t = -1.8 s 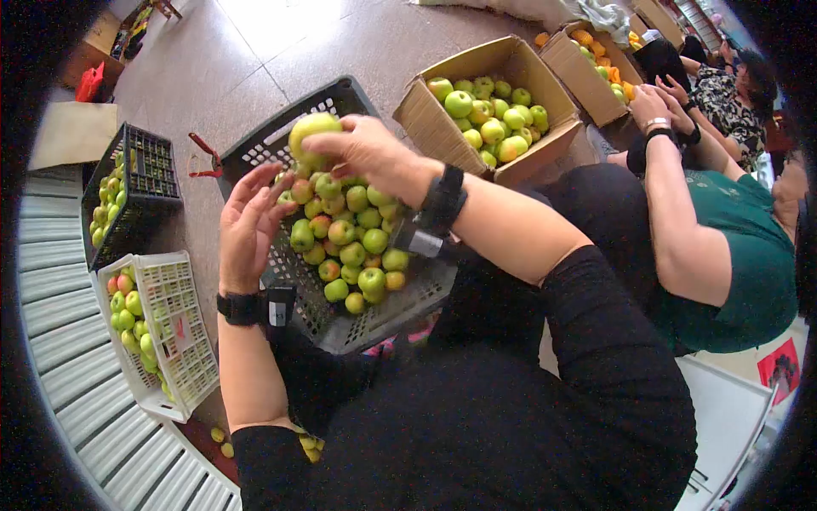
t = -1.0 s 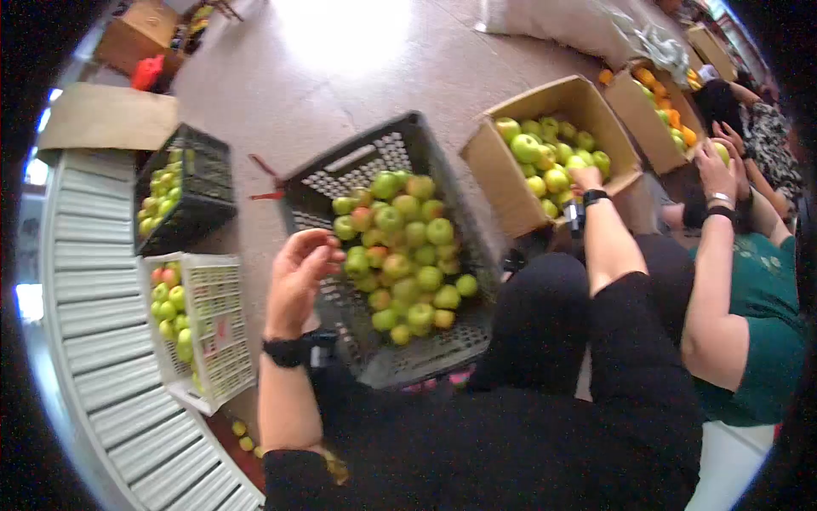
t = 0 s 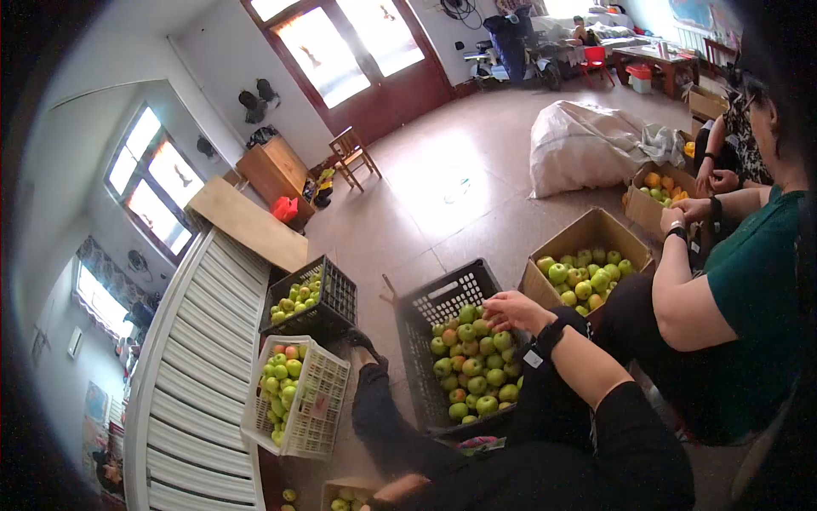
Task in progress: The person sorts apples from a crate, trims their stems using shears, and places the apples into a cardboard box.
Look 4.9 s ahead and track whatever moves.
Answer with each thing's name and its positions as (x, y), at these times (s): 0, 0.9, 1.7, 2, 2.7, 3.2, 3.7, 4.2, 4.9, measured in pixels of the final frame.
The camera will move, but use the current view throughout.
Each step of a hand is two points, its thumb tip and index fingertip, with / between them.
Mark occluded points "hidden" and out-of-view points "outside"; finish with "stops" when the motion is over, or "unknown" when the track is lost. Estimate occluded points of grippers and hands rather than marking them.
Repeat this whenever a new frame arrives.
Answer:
left hand: (431, 483)/(431, 482) (459, 464)/(458, 462) (459, 458)/(458, 457) (458, 458)/(458, 458) (445, 467)/(448, 466) (452, 468)/(454, 467) (446, 472)/(450, 471) (436, 434)/(433, 425) (387, 300)/(387, 296)
right hand: (484, 301)/(483, 310) (487, 307)/(487, 312) (486, 313)/(487, 316) (486, 312)/(486, 316) (484, 313)/(486, 317) (485, 313)/(487, 314) (486, 315)/(488, 317) (495, 311)/(497, 316) (446, 344)/(451, 343)

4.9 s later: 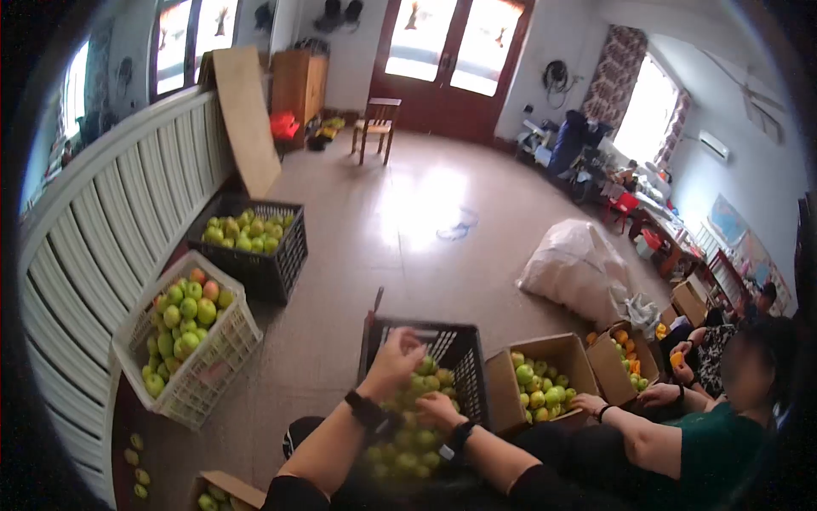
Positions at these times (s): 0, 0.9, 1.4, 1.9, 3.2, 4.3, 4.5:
green apple: hidden (418, 384) (437, 369) (451, 367) (439, 371) (190, 458) outside
left hand: (423, 347)/(416, 337) (370, 302)/(371, 301) (424, 352)/(417, 334) (455, 362)/(454, 350) (445, 366)/(444, 358) (191, 455)/(188, 449) outside
right hand: (417, 400)/(418, 398) (409, 390)/(418, 370) (447, 353)/(428, 359) (467, 354)/(456, 362) (456, 360)/(444, 365) (462, 363)/(451, 368) (459, 372)/(448, 380)

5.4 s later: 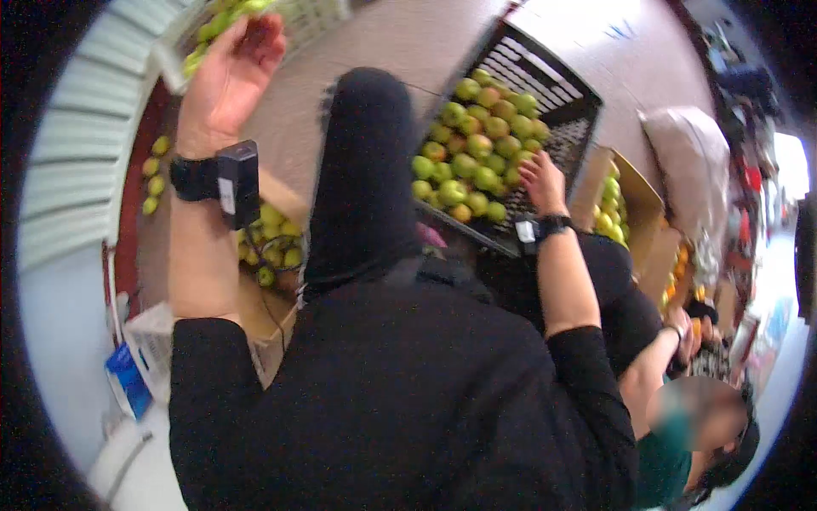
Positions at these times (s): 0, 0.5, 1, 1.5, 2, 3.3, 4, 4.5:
red-streaked yellow apple: hidden hidden hidden (556, 119) (594, 106) (662, 205) (611, 242) hidden
left hand: (238, 25)/(256, 18) (536, 21)/(540, 30) outside/(553, 9) (569, 66)/(565, 56) (588, 125)/(609, 93) (584, 68)/(580, 66) (580, 71)/(576, 70) (588, 75)/(584, 78)
right hand: (542, 152)/(530, 155) (540, 172)/(542, 174) (517, 161)/(534, 148) (574, 117)/(548, 113) (625, 104)/(588, 95) (659, 196)/(659, 200) (607, 239)/(613, 247) (629, 212)/(631, 210)

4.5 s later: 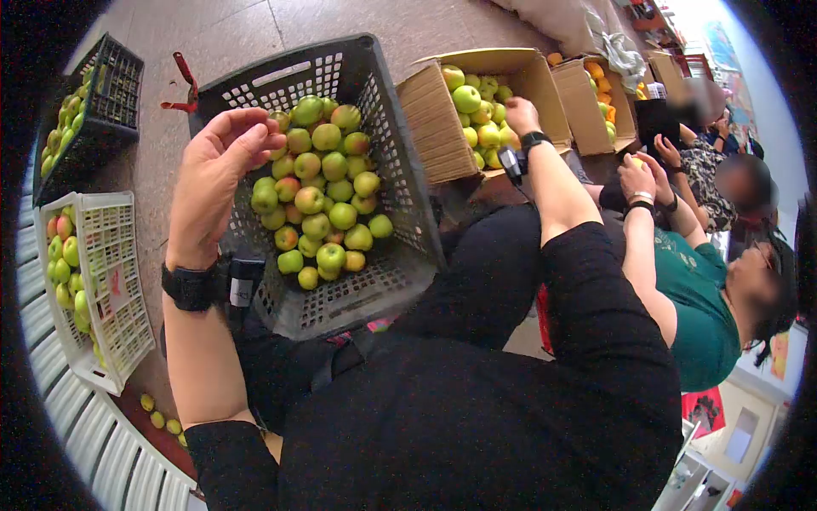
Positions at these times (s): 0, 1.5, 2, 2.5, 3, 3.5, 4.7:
red and yellow apple: hidden hidden hidden (316, 163) (246, 151) (298, 110) (504, 95)
left hand: (259, 124)/(268, 119) (136, 164)/(140, 159) (146, 140)/(156, 136) (210, 137)/(206, 118) (260, 189)/(238, 126) (268, 162)/(257, 121) (239, 137)/(235, 127)
right hand: (503, 107)/(505, 101) (368, 182)/(369, 175) (363, 188)/(364, 173) (326, 140)/(311, 159) (298, 114)/(262, 162) (275, 138)/(289, 107) (499, 96)/(501, 91)

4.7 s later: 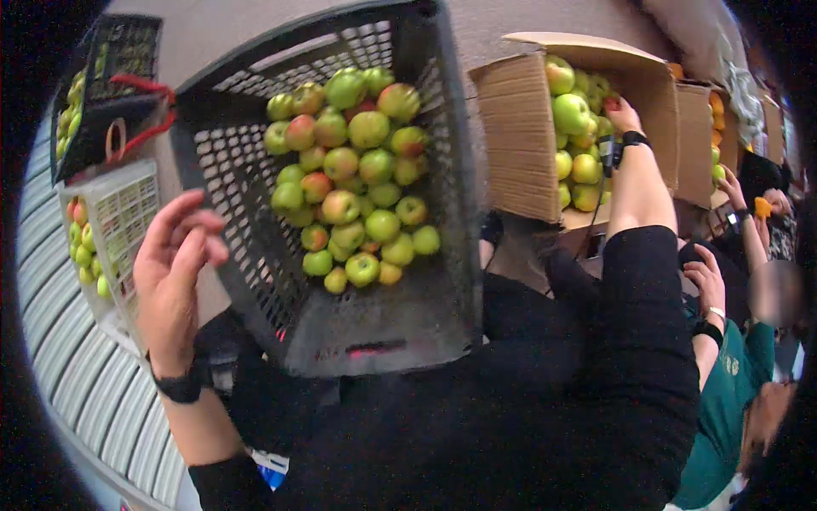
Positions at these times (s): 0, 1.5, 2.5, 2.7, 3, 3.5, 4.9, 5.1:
red and yellow apple: (613, 103) hidden (609, 118) (610, 115) (630, 84) (778, 356) (54, 360) (53, 361)
red-handled shears: (151, 112) (151, 112) (151, 112) (151, 112) (151, 112) (151, 112) (131, 57) (168, 16)
left hand: (198, 228)/(199, 192) (176, 242)/(189, 203) (213, 180)/(218, 168) (218, 175)/(222, 165) (237, 172)/(245, 156) (229, 364)/(238, 297) unknown
right hand: (607, 103)/(609, 95) (677, 100)/(675, 97) (598, 107)/(607, 110) (605, 107)/(619, 116) (622, 82)/(641, 80) unknown

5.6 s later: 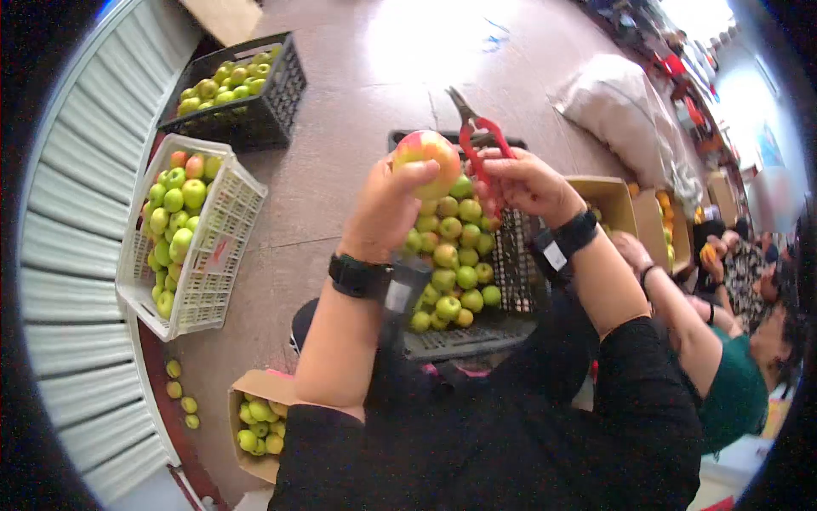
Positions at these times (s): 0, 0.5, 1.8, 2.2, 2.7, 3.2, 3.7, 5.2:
red and yellow apple: (425, 164) (519, 219) (469, 171) (474, 176) (470, 180) (464, 183) (481, 193) (464, 184)
red-handled shears: (477, 135) (539, 192) (510, 197) (515, 199) (511, 202) (525, 181) (505, 198) (507, 204)
left hand: (434, 166)/(442, 145) (527, 232)/(529, 201) (459, 170)/(455, 155) (466, 175)/(468, 154) (464, 179)/(462, 156) (447, 172)/(468, 166) (474, 169)/(476, 166) (458, 169)/(461, 157)
right hand: (490, 163)/(474, 168) (541, 241)/(518, 229) (519, 220)/(527, 192) (528, 218)/(535, 186) (523, 219)/(530, 206) (526, 205)/(536, 182) (519, 217)/(523, 188) (524, 220)/(527, 189)

